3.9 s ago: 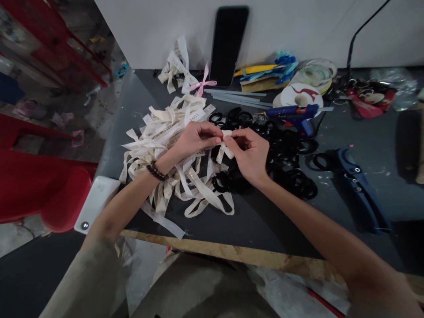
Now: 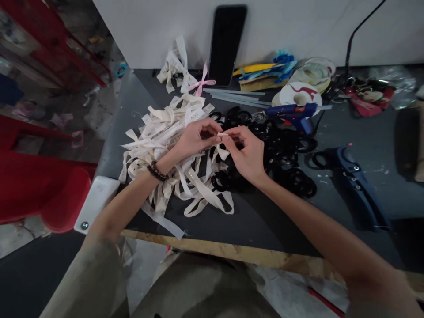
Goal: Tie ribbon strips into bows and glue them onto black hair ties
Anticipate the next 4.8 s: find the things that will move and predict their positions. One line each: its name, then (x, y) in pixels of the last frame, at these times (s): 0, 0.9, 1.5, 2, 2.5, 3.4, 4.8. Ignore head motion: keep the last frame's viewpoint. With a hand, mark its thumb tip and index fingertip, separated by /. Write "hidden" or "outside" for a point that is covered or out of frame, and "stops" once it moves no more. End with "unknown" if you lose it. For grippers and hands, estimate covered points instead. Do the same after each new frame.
left hand: (227, 140)/(219, 136) (223, 136)/(219, 125) (215, 123)/(211, 112) (220, 133)/(218, 124) (219, 127)/(212, 121) (226, 142)/(220, 139) (227, 138)/(217, 140)
right hand: (220, 133)/(219, 138) (216, 137)/(225, 130) (219, 133)/(220, 138) (222, 130)/(223, 140) (219, 133)/(224, 138) (216, 134)/(222, 146) (214, 136)/(218, 139)

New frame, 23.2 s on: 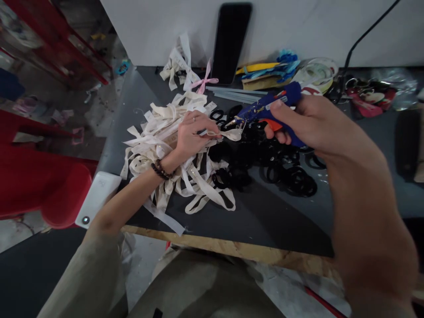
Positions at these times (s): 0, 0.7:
right hand: (252, 101)/(268, 131) (244, 117)/(266, 137)

